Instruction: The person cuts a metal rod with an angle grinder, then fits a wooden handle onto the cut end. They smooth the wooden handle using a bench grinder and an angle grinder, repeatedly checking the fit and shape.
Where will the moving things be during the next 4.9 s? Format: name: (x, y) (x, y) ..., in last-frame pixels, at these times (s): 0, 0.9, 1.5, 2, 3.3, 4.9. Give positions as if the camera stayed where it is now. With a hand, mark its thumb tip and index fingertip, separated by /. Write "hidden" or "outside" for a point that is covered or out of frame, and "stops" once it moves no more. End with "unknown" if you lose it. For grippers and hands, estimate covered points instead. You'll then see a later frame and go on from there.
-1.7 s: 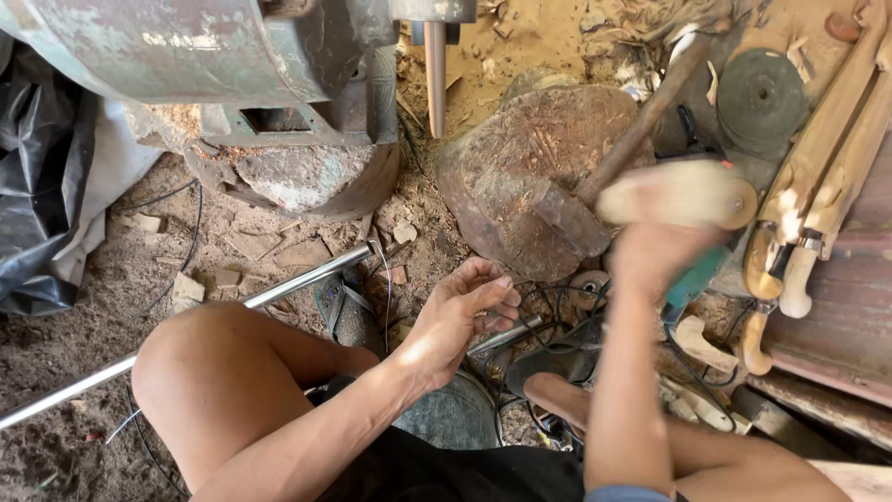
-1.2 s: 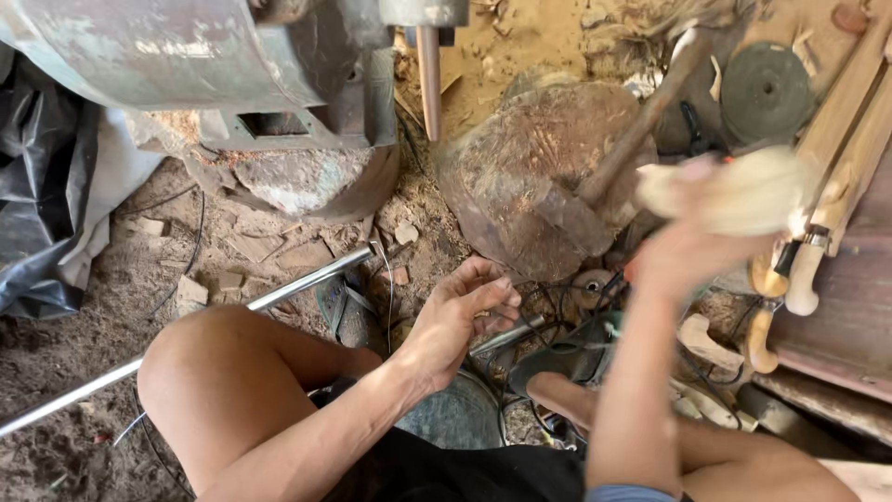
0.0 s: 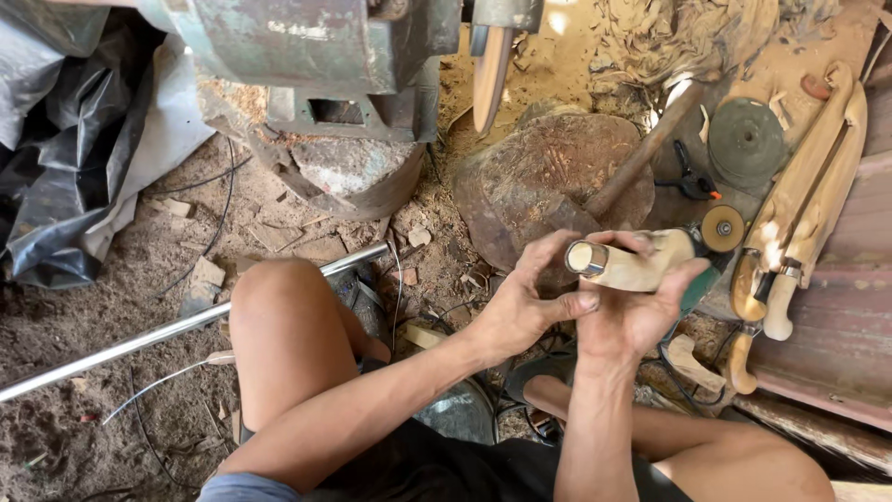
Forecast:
pale wooden handle with metal ferrule: (630, 264) (567, 303) (565, 291) (565, 294) (641, 214) (658, 214)
left hand: (592, 302)/(579, 238) (581, 311)/(584, 270) (554, 267)/(573, 252) (569, 281)/(564, 243) (543, 272)/(542, 274) (560, 259)/(555, 257)
right hand: (707, 265)/(652, 248) (556, 345)/(547, 313) (534, 365)/(554, 311) (574, 342)/(560, 306) (617, 214)/(670, 210) (682, 221)/(726, 218)

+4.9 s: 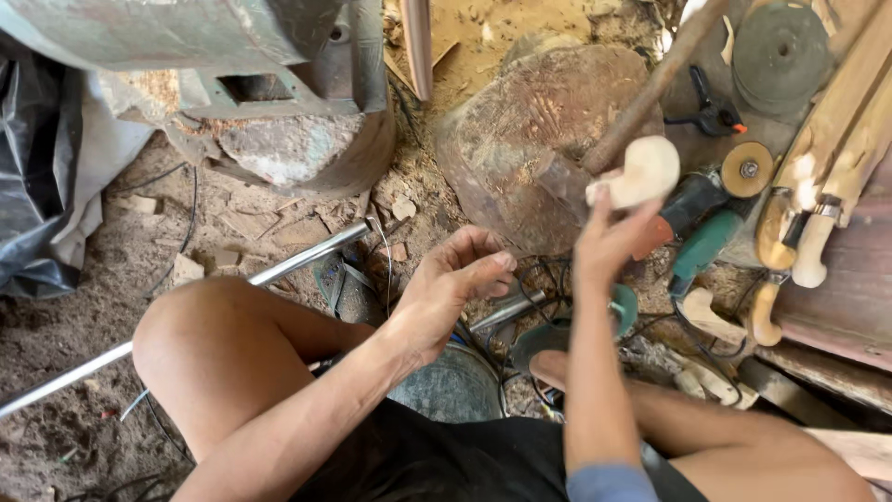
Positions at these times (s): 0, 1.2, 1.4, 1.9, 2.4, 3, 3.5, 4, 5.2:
pale wooden handle with metal ferrule: (636, 177) (493, 319) (501, 311) (497, 319) (485, 328) (490, 326) (493, 322) (504, 307) (548, 284)
left hand: (503, 258)/(501, 253) (494, 305)/(490, 237) (482, 287)/(492, 250) (487, 285)/(503, 252) (451, 271)/(506, 253) (453, 272)/(517, 256) (457, 266)/(514, 252) (462, 270)/(503, 248) (544, 367)/(525, 280)
right hand: (663, 184)/(719, 173) (479, 369)/(506, 306) (488, 367)/(503, 309) (467, 373)/(521, 322) (465, 423)/(532, 388) (469, 418)/(532, 378) (474, 411)/(532, 370) (524, 384)/(574, 344) (554, 288)/(512, 306)

